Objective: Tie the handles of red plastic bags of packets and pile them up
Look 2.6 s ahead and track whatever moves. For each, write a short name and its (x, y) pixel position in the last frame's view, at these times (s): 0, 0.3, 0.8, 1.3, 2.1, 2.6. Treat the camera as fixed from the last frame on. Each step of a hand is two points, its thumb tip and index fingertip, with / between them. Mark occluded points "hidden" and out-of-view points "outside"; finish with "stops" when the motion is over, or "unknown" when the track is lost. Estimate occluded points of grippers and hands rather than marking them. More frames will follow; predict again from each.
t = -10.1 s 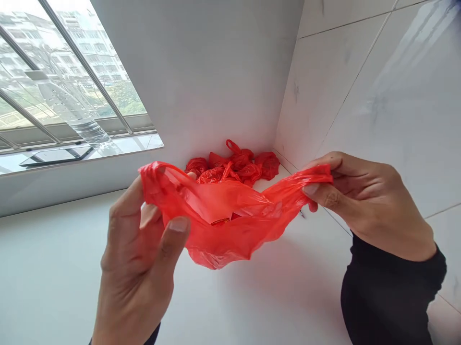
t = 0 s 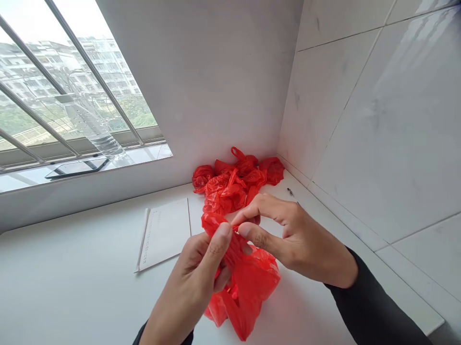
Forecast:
red plastic bag of packets: (241, 283) (230, 273) (235, 266) (231, 269) (235, 248) (234, 232)
left hand: (232, 234)/(228, 267) (234, 230)/(226, 241) (215, 228)/(219, 221) (210, 235)/(206, 239) (203, 254)/(191, 270) (202, 254)/(191, 268)
right hand: (243, 232)/(234, 226) (238, 239)/(239, 241) (224, 231)/(214, 227) (224, 231)/(220, 236) (250, 203)/(249, 203) (256, 190)/(254, 189)

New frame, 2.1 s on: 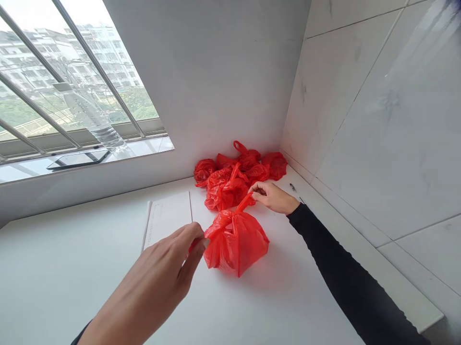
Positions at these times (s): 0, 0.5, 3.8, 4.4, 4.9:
red plastic bag of packets: (236, 241) (235, 225) (223, 206) (222, 214) (223, 225)
left hand: (205, 246)/(193, 261) (205, 245)/(194, 260) (138, 270)/(136, 258) (204, 248)/(221, 242) (197, 240)/(199, 233)
right hand: (252, 197)/(251, 197) (258, 184)/(257, 183) (249, 195)/(245, 190) (237, 211)/(230, 198) (249, 199)/(248, 201)

